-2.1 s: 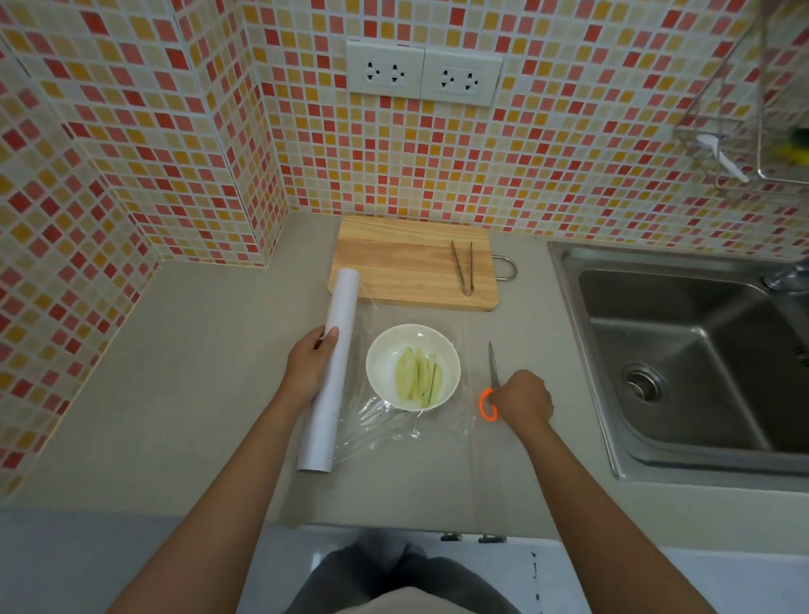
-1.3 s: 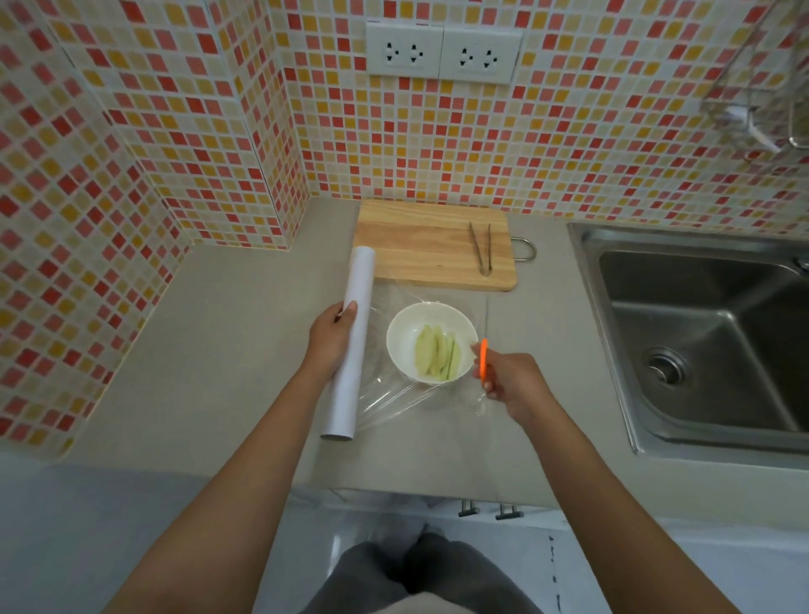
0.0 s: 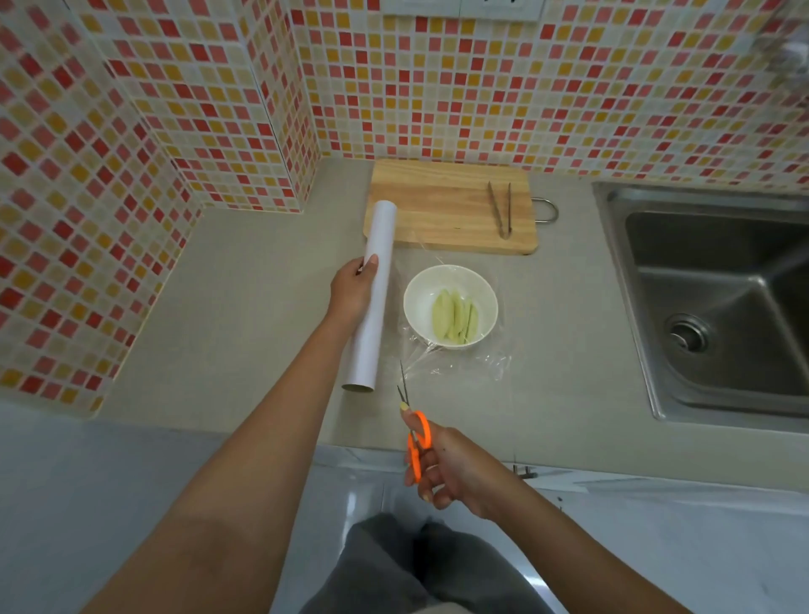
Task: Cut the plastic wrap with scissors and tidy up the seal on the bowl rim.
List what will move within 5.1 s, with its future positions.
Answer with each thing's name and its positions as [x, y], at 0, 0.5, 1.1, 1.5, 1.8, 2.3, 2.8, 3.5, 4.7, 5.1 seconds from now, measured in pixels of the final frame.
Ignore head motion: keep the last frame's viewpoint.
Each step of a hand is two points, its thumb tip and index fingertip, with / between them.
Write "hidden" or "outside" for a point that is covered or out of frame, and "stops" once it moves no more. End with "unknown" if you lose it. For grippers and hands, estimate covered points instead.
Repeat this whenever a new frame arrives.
orange-handled scissors: [413, 424] [384, 388] [380, 384] [386, 372] [388, 372] [389, 359] [392, 342] [388, 319] [386, 271] [387, 252]
left hand: [373, 258]/[368, 278] [371, 257]/[368, 276] [373, 257]/[369, 278] [373, 259]/[364, 280] [373, 258]/[365, 277] [373, 262]/[365, 282] [375, 263]/[368, 282] [369, 264]/[366, 284] [367, 266]/[376, 294] [367, 268]/[375, 294]
right hand: [401, 407]/[405, 462] [379, 378]/[373, 423] [375, 377]/[374, 420] [383, 365]/[376, 411] [384, 369]/[384, 416] [384, 352]/[382, 397] [386, 339]/[388, 382] [386, 311]/[383, 358] [386, 264]/[386, 311] [389, 247]/[392, 289]

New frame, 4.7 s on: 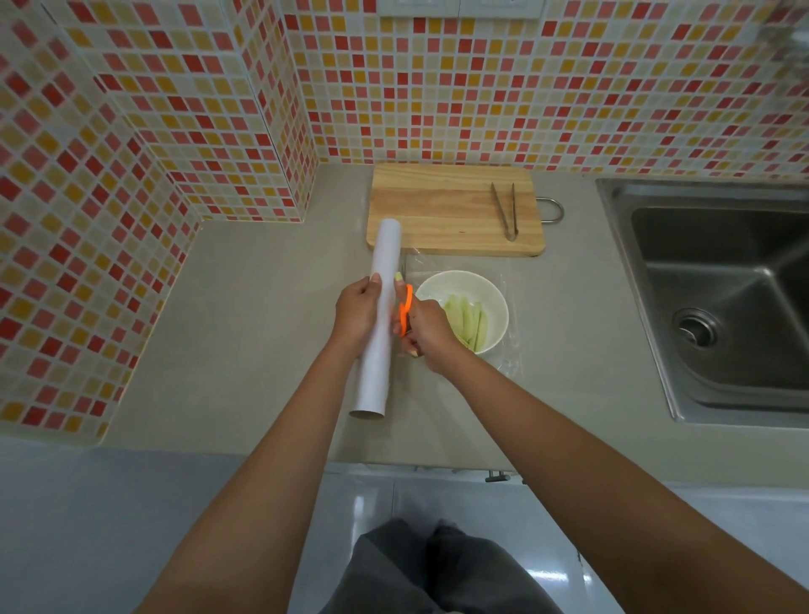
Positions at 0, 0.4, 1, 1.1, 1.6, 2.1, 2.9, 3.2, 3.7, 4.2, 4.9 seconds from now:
orange-handled scissors: [406, 291] [408, 272] [411, 252] [412, 251] [413, 242] [439, 207] [552, 326] stops
white roll of plastic wrap: [380, 317] [380, 317] [380, 317] [380, 317] [379, 317] [369, 318] [356, 336] stops
left hand: [375, 277]/[385, 305] [375, 279]/[384, 305] [377, 278]/[385, 304] [377, 277]/[383, 299] [378, 276]/[388, 301] [366, 276]/[365, 300] [369, 311]/[345, 294] [370, 316]/[347, 298] [415, 266]/[405, 282] [414, 274]/[419, 293] [404, 282]/[410, 303]
right hand: [396, 275]/[398, 323] [398, 257]/[402, 300] [401, 236]/[407, 273] [402, 236]/[407, 270] [405, 225]/[409, 266] [428, 196]/[420, 234] [552, 335]/[555, 350] [553, 333]/[561, 345] [528, 277]/[528, 281] [499, 277]/[482, 287] [505, 291]/[496, 308]

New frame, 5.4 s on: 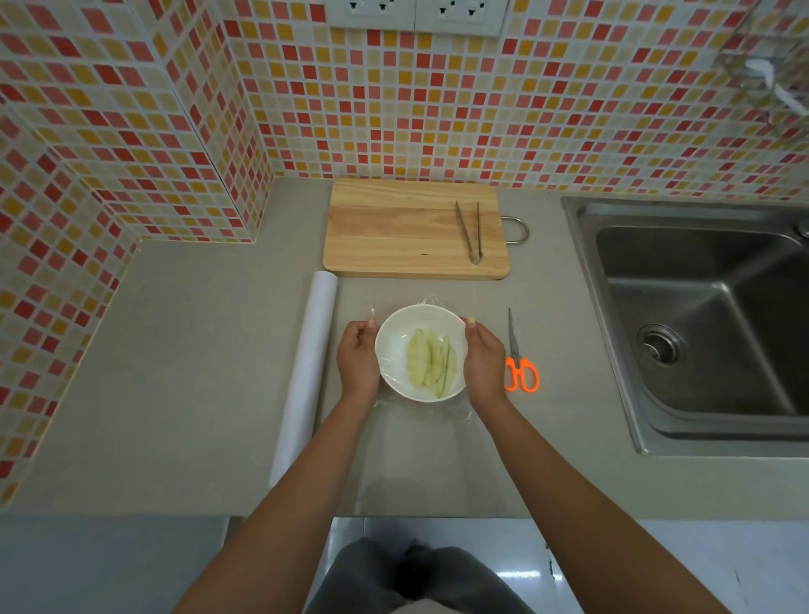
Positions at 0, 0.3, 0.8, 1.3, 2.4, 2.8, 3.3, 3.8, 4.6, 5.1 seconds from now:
white bowl of cucumber slices: [423, 352] [426, 353] [427, 355] [428, 357] [435, 362] [433, 364] [439, 358] [448, 361] stops
clear plastic wrap sheet: [423, 357] [426, 358] [427, 360] [428, 362] [434, 366] [432, 369] [435, 364] [442, 367] stops
left hand: [370, 322]/[378, 336] [378, 326]/[377, 323] [385, 330]/[388, 326] [375, 318]/[388, 342] [389, 293]/[416, 294] [365, 320]/[391, 310] [392, 331]/[400, 358] [400, 328]/[397, 365] [383, 347]/[403, 349] [398, 307]/[407, 293]
right hand: [470, 327]/[449, 326] [472, 328]/[454, 330] [474, 329]/[458, 342] [475, 334]/[455, 336] [486, 332]/[465, 338] [461, 318]/[443, 316] [484, 331]/[475, 355] [493, 331]/[485, 354] [488, 330]/[481, 352] [474, 317]/[454, 313]

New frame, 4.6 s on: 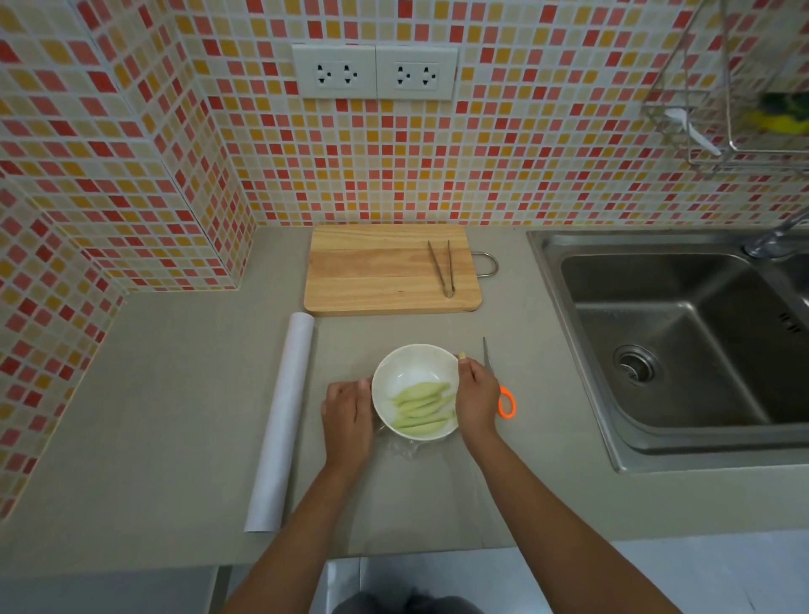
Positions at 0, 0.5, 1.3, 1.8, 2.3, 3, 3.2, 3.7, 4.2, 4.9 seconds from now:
white bowl of cucumber slices: [418, 391] [424, 392] [412, 393] [405, 393] [403, 392] [401, 398] [404, 395] [407, 377] [406, 369] [410, 361]
clear plastic wrap sheet: [417, 396] [422, 396] [412, 397] [405, 395] [403, 396] [401, 402] [404, 398] [407, 382] [407, 374] [411, 365]
left hand: [361, 382]/[381, 383] [373, 342]/[383, 328] [358, 361]/[368, 347] [340, 334]/[359, 326] [334, 345]/[371, 338] [338, 357]/[371, 352] [353, 348]/[375, 345] [354, 331]/[390, 351] [366, 325]/[390, 347] [367, 326]/[386, 342]
right hand: [462, 359]/[456, 381] [447, 347]/[429, 345] [451, 346]/[424, 352] [476, 338]/[444, 344] [446, 347]/[414, 356] [434, 345]/[406, 357] [440, 340]/[408, 357] [440, 339]/[422, 351] [438, 332]/[417, 342] [450, 328]/[422, 336]

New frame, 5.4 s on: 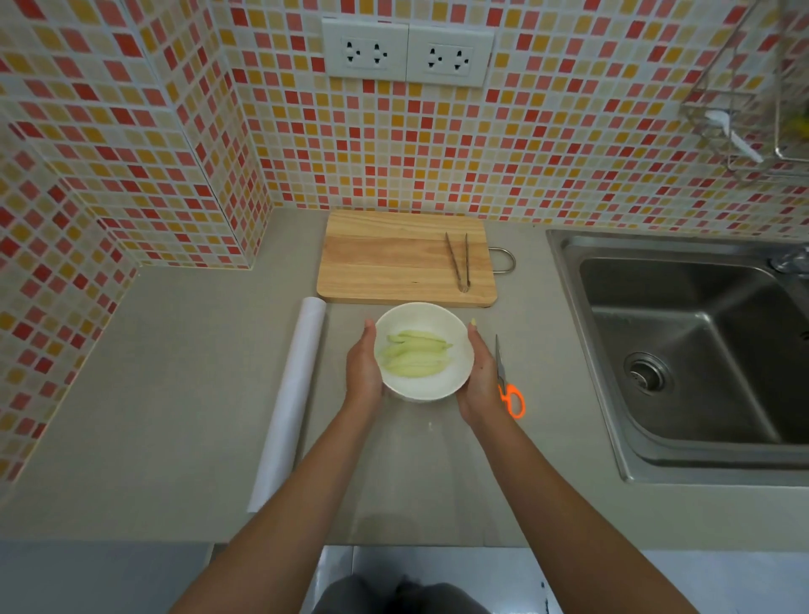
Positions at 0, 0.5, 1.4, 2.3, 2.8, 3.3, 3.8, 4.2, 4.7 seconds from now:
white bowl of cucumber slices: [423, 351] [421, 355] [426, 358] [421, 372] [425, 367] [421, 359] [421, 357] [419, 349] [418, 349]
clear plastic wrap sheet: [423, 353] [421, 356] [426, 359] [421, 373] [425, 368] [421, 360] [421, 358] [419, 350] [418, 350]
left hand: [371, 319]/[397, 332] [363, 324]/[399, 335] [376, 320]/[400, 335] [377, 344]/[394, 343] [375, 338]/[394, 334] [369, 337]/[388, 331] [363, 336]/[381, 332] [377, 329]/[393, 320] [374, 328]/[389, 320]
right hand: [471, 327]/[439, 328] [464, 329]/[442, 332] [470, 328]/[444, 338] [460, 354]/[448, 349] [477, 341]/[447, 345] [463, 339]/[446, 340] [467, 330]/[448, 339] [460, 340]/[446, 329] [467, 333]/[446, 331]

